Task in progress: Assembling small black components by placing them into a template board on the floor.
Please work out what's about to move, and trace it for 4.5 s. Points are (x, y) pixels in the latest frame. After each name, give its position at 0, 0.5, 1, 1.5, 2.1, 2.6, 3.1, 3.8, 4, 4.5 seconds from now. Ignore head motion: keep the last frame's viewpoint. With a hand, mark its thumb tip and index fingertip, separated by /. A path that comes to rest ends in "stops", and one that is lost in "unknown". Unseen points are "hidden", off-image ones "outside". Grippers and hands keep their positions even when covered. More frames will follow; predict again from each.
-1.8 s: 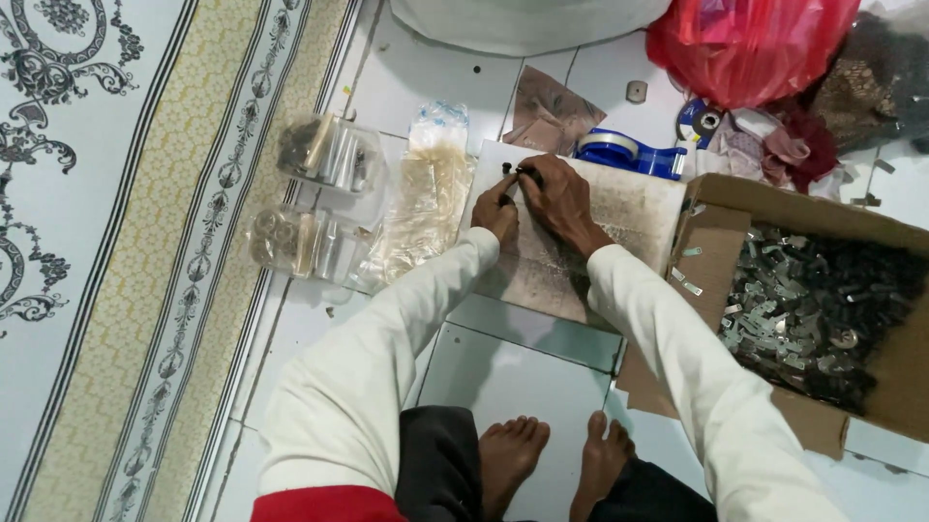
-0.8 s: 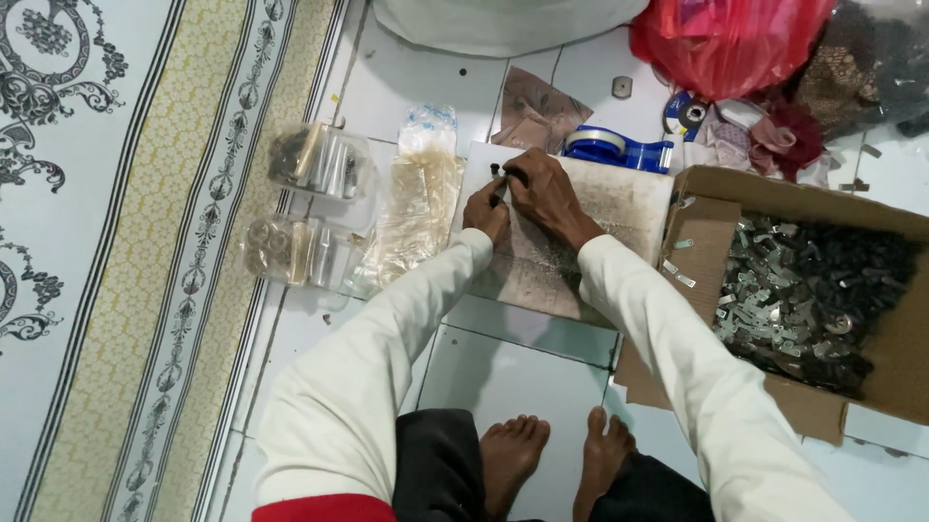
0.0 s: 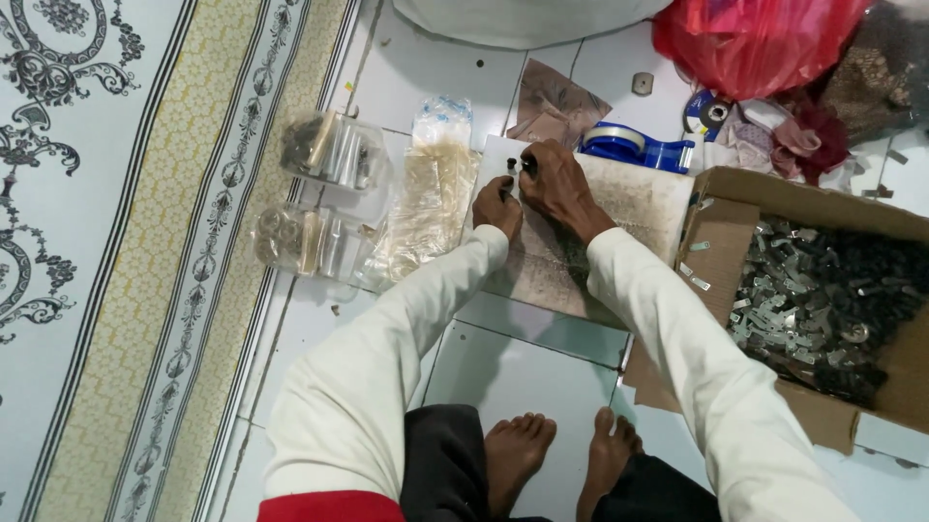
small black and metal clip: (524, 165) (544, 163) stops
left hand: (506, 197)/(513, 181) (560, 211)/(568, 191) (729, 263)/(747, 255) (740, 263)/(726, 256) (714, 294)/(703, 267) (696, 278)/(719, 254) (693, 275)/(717, 250) (695, 276)/(714, 250) (705, 277)/(717, 253) (718, 280)/(729, 255)
right hand: (524, 171)/(524, 159) (592, 184)/(592, 144) (796, 258)/(794, 250) (766, 269)/(770, 263) (743, 281)/(747, 276) (760, 268)/(758, 266) (790, 251)/(789, 236) (797, 241)/(800, 232) (783, 233)/(793, 224) (774, 249)/(780, 237)

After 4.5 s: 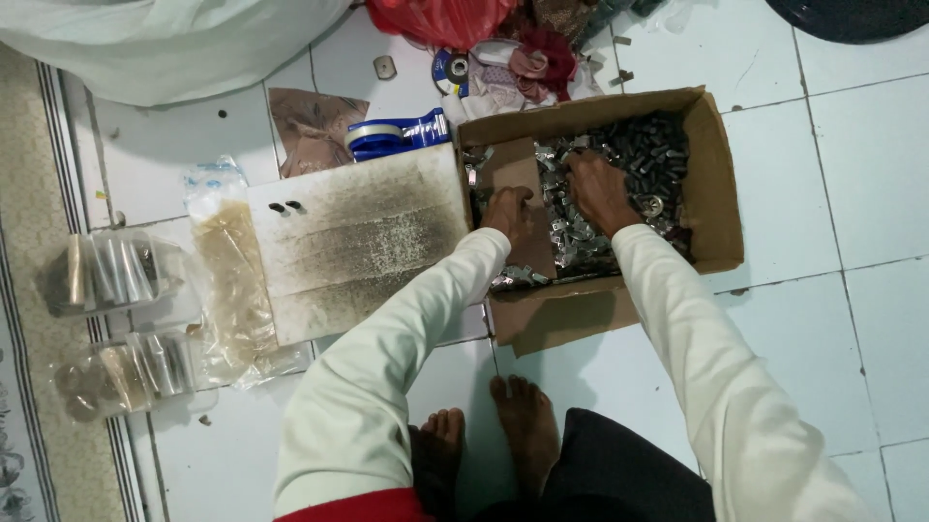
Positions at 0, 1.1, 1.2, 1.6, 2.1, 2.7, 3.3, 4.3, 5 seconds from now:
small black and metal clip: hidden (558, 191) (558, 195) (554, 193) (553, 195) (551, 198) (528, 191) (443, 208) (365, 166)
left hand: (534, 225)/(534, 198) (553, 188)/(546, 183) (551, 193)/(546, 186) (529, 193)/(531, 177) (535, 194)/(538, 179) (533, 191)/(536, 177) (517, 188)/(519, 173) (440, 202)/(439, 175) (399, 184)/(380, 152)
right hand: (568, 175)/(568, 161) (560, 196)/(554, 184) (561, 195)/(554, 184) (558, 195)/(561, 182) (555, 196)/(559, 184) (557, 195)/(553, 184) (531, 190)/(523, 177) (441, 198)/(438, 183) (371, 168)/(366, 157)

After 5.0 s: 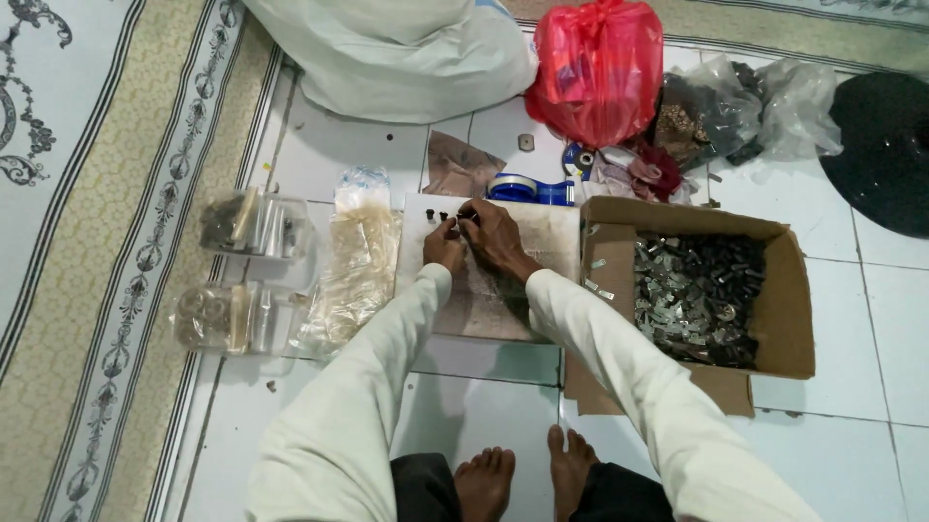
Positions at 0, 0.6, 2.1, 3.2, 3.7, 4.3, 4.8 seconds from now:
left hand: (466, 247)/(457, 220) (457, 249)/(452, 218) (584, 295)/(596, 278) (611, 266)/(605, 255) (589, 262)/(591, 258) stops
right hand: (462, 221)/(460, 213) (459, 221)/(456, 212) (679, 242)/(674, 230) (639, 240)/(636, 253) (612, 280)/(613, 274) (620, 277)/(616, 271) (609, 289)/(607, 279)

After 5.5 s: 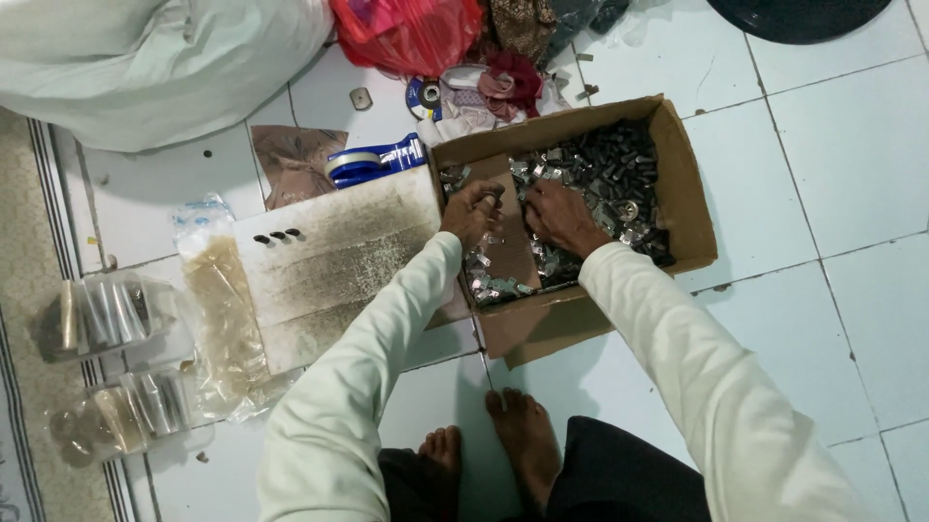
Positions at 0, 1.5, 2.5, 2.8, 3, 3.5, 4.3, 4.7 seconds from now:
small black and metal clip: hidden (512, 201) (496, 194) (423, 212) (367, 214) (309, 227) (314, 217) (314, 217)
left hand: (489, 198)/(501, 190) (497, 201)/(501, 190) (490, 196)/(493, 181) (432, 219)/(429, 204) (364, 245)/(363, 223) (332, 252)/(326, 225) (334, 253)/(327, 228) (472, 212)/(476, 189)
right hand: (529, 209)/(528, 200) (518, 193)/(517, 194) (504, 201)/(504, 184) (428, 205)/(421, 192) (367, 218)/(367, 206) (309, 231)/(306, 223) (325, 225)/(302, 201) (495, 140)/(490, 117)

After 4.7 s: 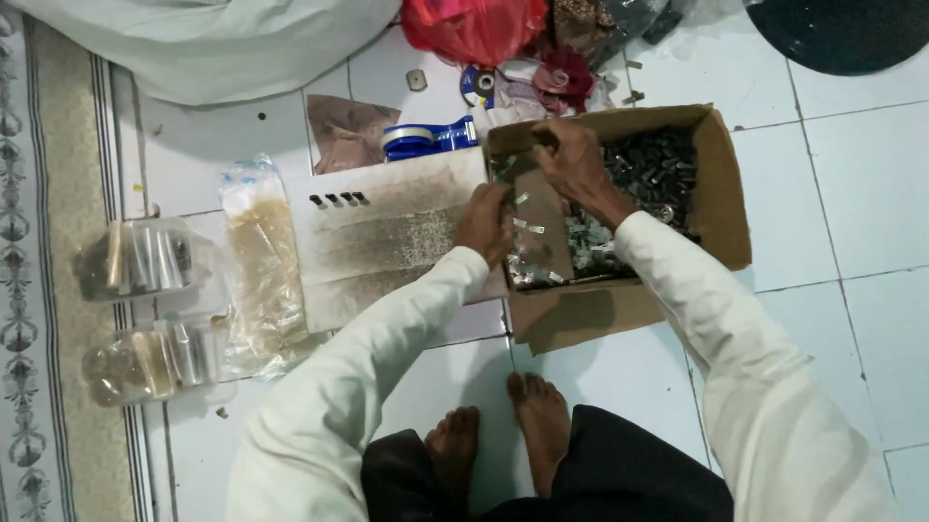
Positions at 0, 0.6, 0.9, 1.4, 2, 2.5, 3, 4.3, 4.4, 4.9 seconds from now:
left hand: (505, 212)/(511, 190) (554, 224)/(553, 204) (548, 225)/(548, 207) (581, 221)/(578, 200) (538, 208)/(535, 195) (552, 216)/(543, 195) (558, 211)/(552, 195) (559, 209)/(559, 202) stops
right hand: (537, 143)/(535, 122) (574, 208)/(578, 205) (571, 216)/(578, 212) (583, 215)/(582, 200) (568, 207)/(566, 198) (596, 190)/(593, 185) (584, 201)/(583, 188) (579, 198)/(579, 191) stops

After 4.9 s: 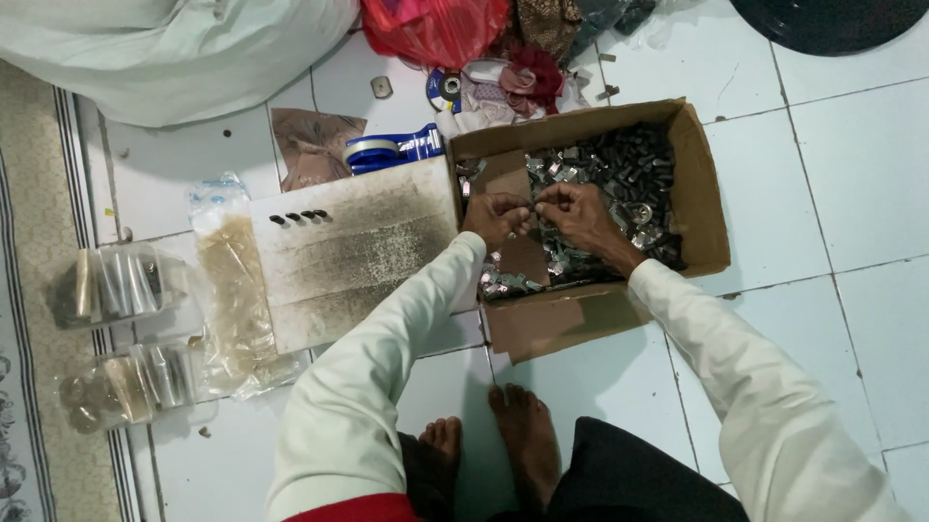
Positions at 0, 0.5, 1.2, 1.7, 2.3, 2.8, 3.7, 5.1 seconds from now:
small black and metal clip: (534, 204) (530, 209) (528, 202) (415, 217) (329, 219) (334, 219) (339, 208) (339, 208)
left hand: (525, 213)/(527, 207) (525, 219)/(528, 213) (521, 208)/(523, 196) (420, 222)/(418, 212) (354, 241)/(349, 217) (359, 242)/(354, 216) (515, 228)/(521, 211) (509, 235)/(503, 213)
right hand: (540, 206)/(538, 200) (538, 209)/(537, 202) (537, 214)/(532, 179) (423, 223)/(410, 200) (343, 224)/(329, 207) (346, 224)/(327, 194) (576, 183)/(566, 171) (537, 212)/(535, 211)

